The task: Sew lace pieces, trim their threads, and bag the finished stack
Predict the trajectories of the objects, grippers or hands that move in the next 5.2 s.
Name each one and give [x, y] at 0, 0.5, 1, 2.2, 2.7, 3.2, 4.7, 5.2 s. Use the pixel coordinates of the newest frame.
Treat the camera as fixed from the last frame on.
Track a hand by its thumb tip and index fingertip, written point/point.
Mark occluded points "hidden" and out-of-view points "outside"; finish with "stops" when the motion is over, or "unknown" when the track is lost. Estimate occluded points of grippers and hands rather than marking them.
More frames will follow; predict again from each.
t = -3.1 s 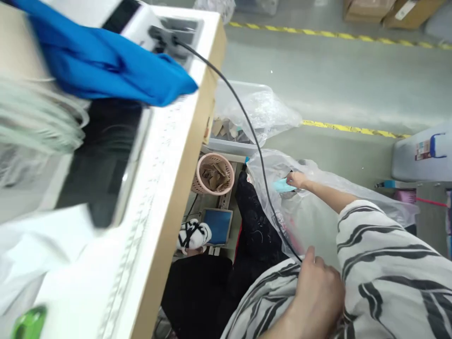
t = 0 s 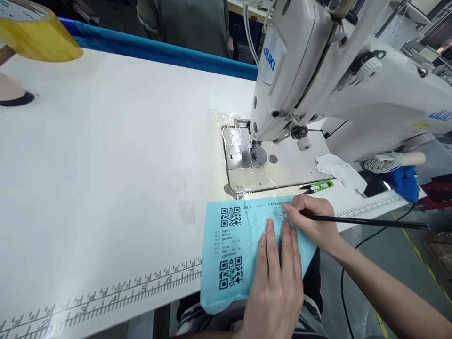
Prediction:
light blue QR code ticket: [251, 250] [252, 250] [252, 250] [252, 249] [253, 249] [253, 249] hidden [266, 232]
black pencil: [357, 221] [356, 223] [358, 224] [358, 219] [357, 221] [360, 212] outside hidden
right hand: [285, 206]/[296, 222] [283, 207]/[293, 223] [283, 208]/[294, 224] [285, 206]/[298, 224] [283, 207]/[295, 224] [291, 198]/[303, 217] outside [425, 162]/[423, 157]

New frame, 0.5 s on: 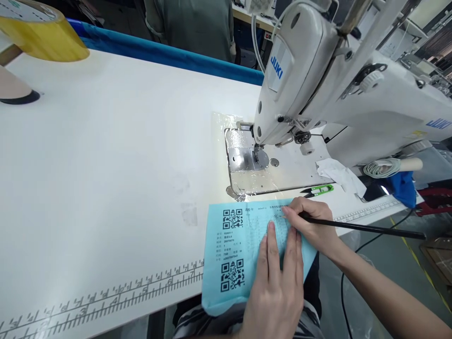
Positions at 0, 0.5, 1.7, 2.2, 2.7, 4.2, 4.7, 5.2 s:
light blue QR code ticket: [253, 252] [253, 252] [253, 252] [254, 252] [254, 252] hidden [267, 235] [288, 240]
black pencil: [357, 227] [359, 227] [358, 223] [358, 225] [360, 216] outside hidden hidden
right hand: [285, 210]/[295, 226] [285, 211]/[295, 227] [286, 209]/[300, 227] [285, 210]/[296, 227] [292, 201]/[304, 220] outside [422, 168]/[420, 163] [348, 262]/[335, 245]

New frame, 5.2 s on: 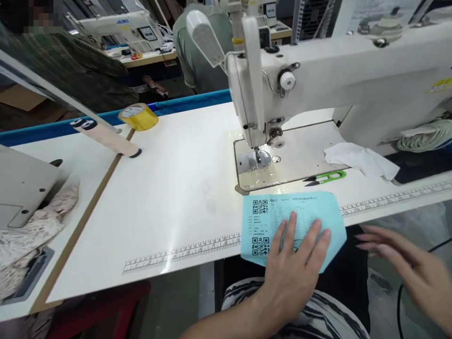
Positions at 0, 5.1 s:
light blue QR code ticket: [291, 228] [369, 264]
right hand: [364, 251]/[353, 235] outside

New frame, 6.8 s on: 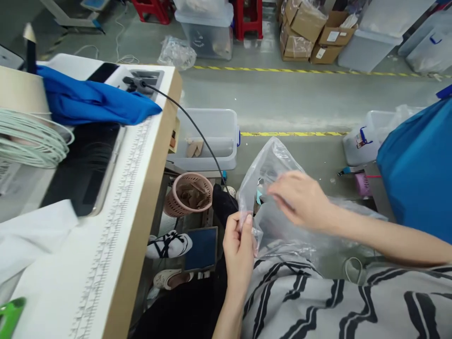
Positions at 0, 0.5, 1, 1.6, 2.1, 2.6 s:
light blue QR code ticket: [260, 195] [264, 195] [268, 195] [274, 195] stops
clear plastic bag: [290, 207] [290, 196] [292, 206] [300, 207] [299, 207] [298, 204]

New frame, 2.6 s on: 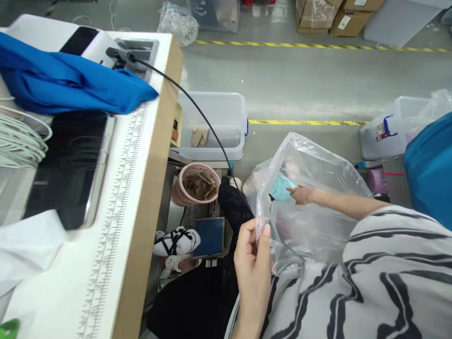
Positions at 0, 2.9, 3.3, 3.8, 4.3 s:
light blue QR code ticket: [282, 187] [279, 204] stops
large clear plastic bag of lace bundles: [314, 246] [314, 246] [333, 225] [325, 210] [400, 209]
clear plastic bag: [311, 202] [245, 134] [255, 145] stops
left hand: [268, 225]/[267, 224] outside outside unknown
right hand: [288, 200]/[284, 195] [224, 79]/[229, 76] [283, 171]/[283, 167] [321, 203]/[321, 200] [426, 153]/[427, 145]

